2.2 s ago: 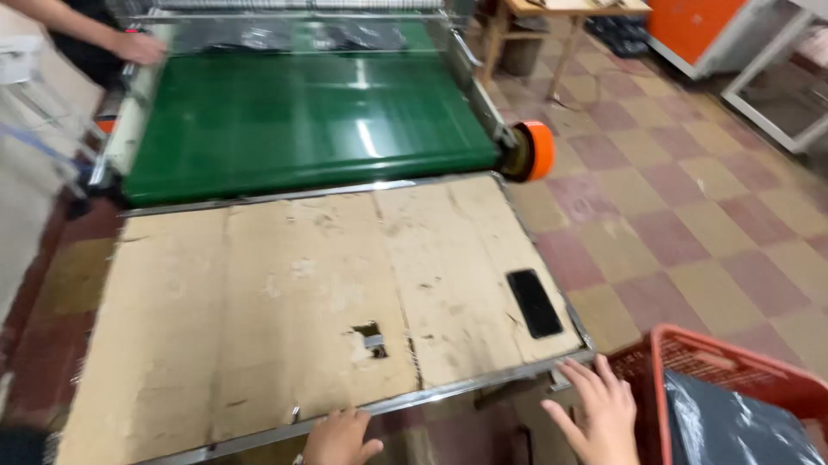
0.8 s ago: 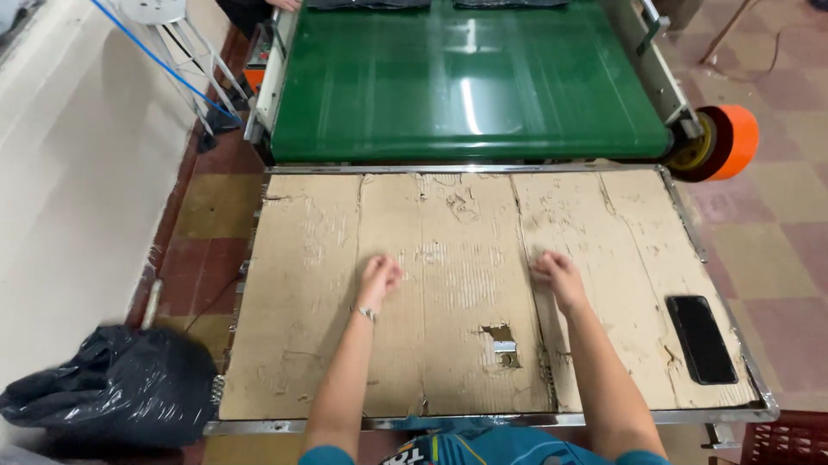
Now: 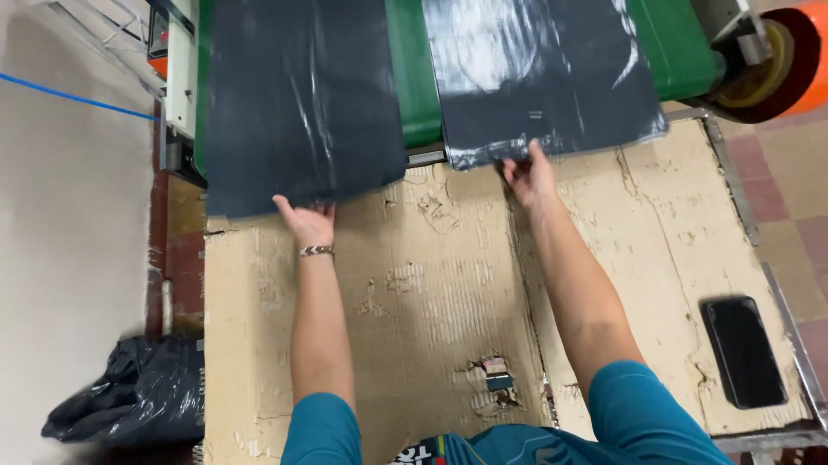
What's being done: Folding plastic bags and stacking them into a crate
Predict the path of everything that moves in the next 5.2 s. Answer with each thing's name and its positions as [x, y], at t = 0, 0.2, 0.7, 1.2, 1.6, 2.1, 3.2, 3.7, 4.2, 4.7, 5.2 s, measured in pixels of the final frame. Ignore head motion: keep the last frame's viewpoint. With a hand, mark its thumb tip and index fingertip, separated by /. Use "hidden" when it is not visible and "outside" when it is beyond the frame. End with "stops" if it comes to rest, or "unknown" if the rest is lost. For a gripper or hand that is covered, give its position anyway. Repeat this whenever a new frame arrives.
dark grey plastic bag: [305, 97] [297, 131] [241, 457] [296, 361] [315, 332] [317, 315] [316, 368] [319, 372] [352, 399] [407, 351] [352, 375]
dark grey plastic bag: [541, 71] [545, 100] [545, 193] [545, 193] [545, 193] [545, 193] [545, 193] [545, 193] [545, 193] [545, 193] [582, 262]
left hand: [272, 194]/[304, 193] [276, 241]/[291, 244] outside [206, 368]/[183, 357] [275, 430]/[265, 440] [311, 364]/[284, 357] [203, 323]/[239, 310] [307, 398]/[280, 389] outside [352, 356]/[336, 361] [426, 358]/[423, 323]
right hand: [533, 139]/[522, 150] [551, 235]/[549, 236] [426, 415]/[393, 403] [431, 299]/[434, 298] [443, 306]/[447, 304] [435, 269]/[444, 263] [438, 333]/[434, 338] [469, 387]/[441, 357] outside/[376, 457] [454, 378]/[445, 378] [514, 365]/[536, 327]

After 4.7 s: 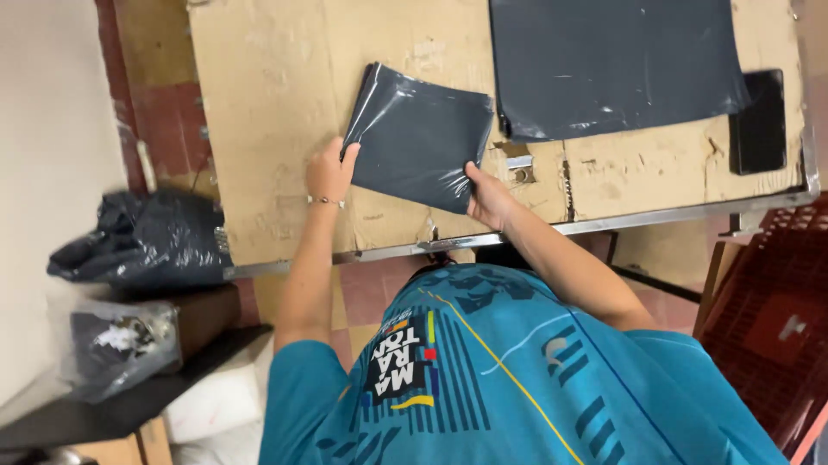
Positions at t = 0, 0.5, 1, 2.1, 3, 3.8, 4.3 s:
dark grey plastic bag: [417, 137] [362, 148] stops
dark grey plastic bag: [611, 52] outside outside [735, 118] outside outside [704, 71]
left hand: [360, 146]/[343, 154] [439, 134]/[438, 89] [509, 129]/[536, 104] [629, 243]/[644, 242] outside [434, 48]/[465, 45] [478, 98]/[456, 83]
right hand: [464, 163]/[453, 167] [526, 138]/[553, 94] [517, 155]/[522, 150] outside outside [727, 40]/[719, 52] [697, 134]/[679, 129]

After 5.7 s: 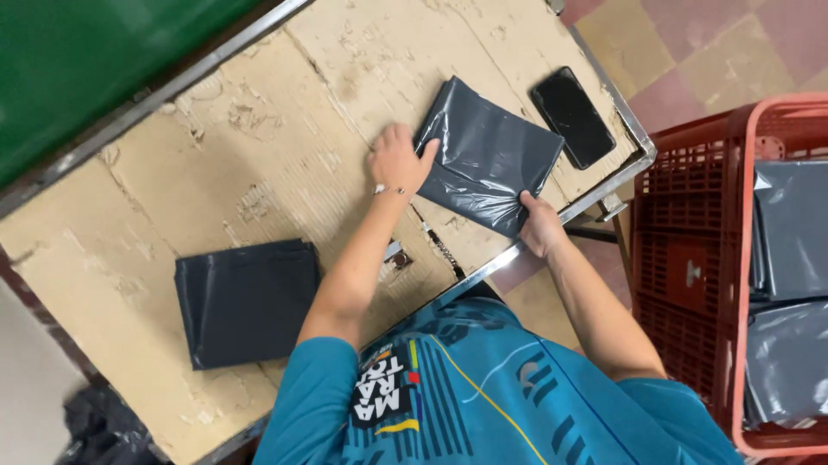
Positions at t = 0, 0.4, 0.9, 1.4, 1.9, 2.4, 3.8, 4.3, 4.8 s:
dark grey plastic bag: [489, 158] [483, 188] [178, 400] [193, 375] [136, 423] [219, 351] outside outside outside
left hand: [437, 144]/[407, 139] [464, 202]/[451, 193] [173, 330]/[153, 339] [175, 315]/[148, 317] [211, 298]/[153, 308] [208, 288]/[183, 284] [800, 385]/[808, 373] [742, 400]/[718, 359] [741, 396]/[728, 365]
right hand: [519, 188]/[514, 186] [517, 188]/[525, 185] [300, 290]/[297, 266] [304, 263]/[305, 250] [250, 368]/[229, 341] [267, 371]/[246, 314] outside outside outside

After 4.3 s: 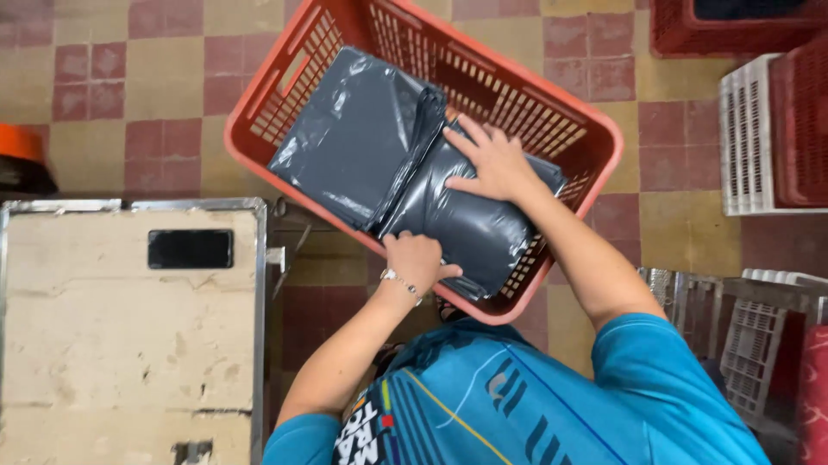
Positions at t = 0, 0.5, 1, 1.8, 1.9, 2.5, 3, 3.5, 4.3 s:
dark grey plastic bag: [468, 213] [466, 227] [436, 263] hidden hidden hidden hidden hidden hidden
left hand: [461, 272]/[428, 259] [453, 273]/[429, 260] [306, 409]/[303, 412] outside outside outside outside outside outside
right hand: [445, 185]/[447, 134] [443, 184]/[449, 132] [280, 274]/[275, 248] [181, 396]/[163, 380] [181, 395]/[162, 379] [82, 388]/[83, 376] outside/[1, 385] [18, 369]/[30, 360] outside

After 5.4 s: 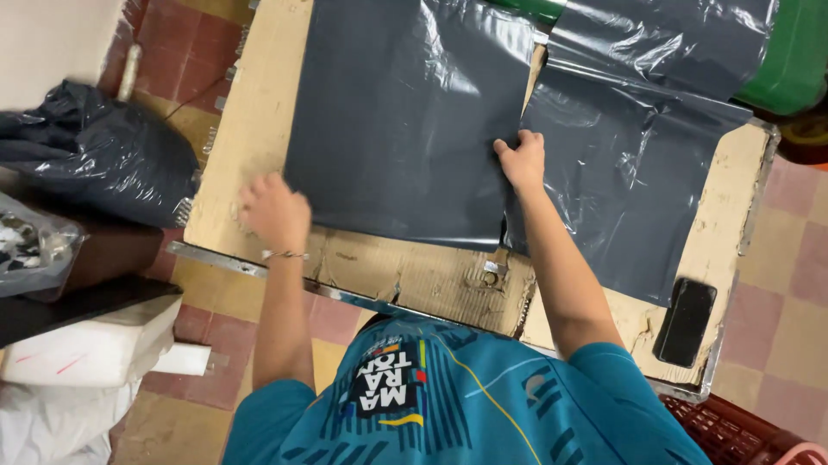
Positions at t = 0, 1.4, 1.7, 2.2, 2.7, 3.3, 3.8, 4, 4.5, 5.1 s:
dark grey plastic bag: [408, 123] [404, 164] [405, 169] [404, 193] [446, 221] [405, 201] [378, 189] stops
dark grey plastic bag: [634, 123] [634, 123] [634, 123] [634, 123] [634, 123] [634, 123] [649, 194] [672, 189] outside [724, 250]
left hand: [296, 198]/[277, 187] [319, 97]/[301, 85] [308, 176]/[283, 139] [341, 253]/[333, 252] [374, 175]/[374, 191] [360, 163]/[349, 159] [538, 268]/[548, 230] [556, 276]/[563, 232] [574, 370]/[548, 366] [616, 121]/[620, 108]
right hand: [497, 144]/[514, 139] [495, 233]/[484, 224] [489, 235]/[485, 230] [369, 268]/[364, 224] [468, 265]/[456, 259] [529, 268]/[530, 264] [624, 257]/[658, 276] [675, 245]/[675, 246] [771, 437]/[791, 423] outside

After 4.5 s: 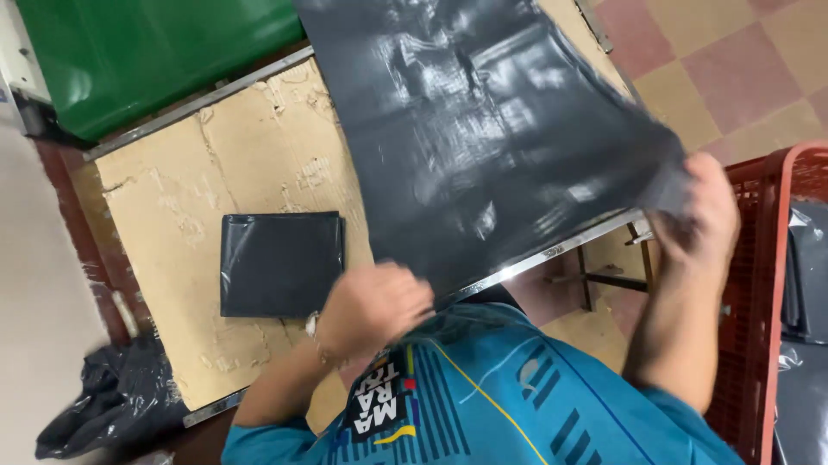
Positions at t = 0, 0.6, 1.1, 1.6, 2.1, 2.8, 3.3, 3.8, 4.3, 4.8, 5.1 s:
dark grey plastic bag: [472, 142] [464, 117] [439, 108] [440, 114] [463, 155] [465, 162] [511, 171] [521, 170] [443, 200] [270, 272] [255, 275]
left hand: [428, 294]/[412, 305] [316, 93]/[319, 77] [348, 103]/[339, 111] [428, 112]/[420, 105] [332, 146]/[354, 144] [427, 250]/[423, 243] [462, 133]/[465, 174] [479, 156]/[457, 145] [406, 239]/[386, 241] [231, 264]/[218, 280] [253, 256]/[210, 254]
right hand: [683, 196]/[688, 170] [600, 2]/[618, 2] [491, 5]/outside [477, 11]/outside [562, 153]/[554, 143] [472, 228]/[463, 196] [523, 238]/[514, 247] [552, 205]/[542, 211] [478, 196]/[478, 188] [323, 253]/[328, 244] [314, 317]/[293, 291]

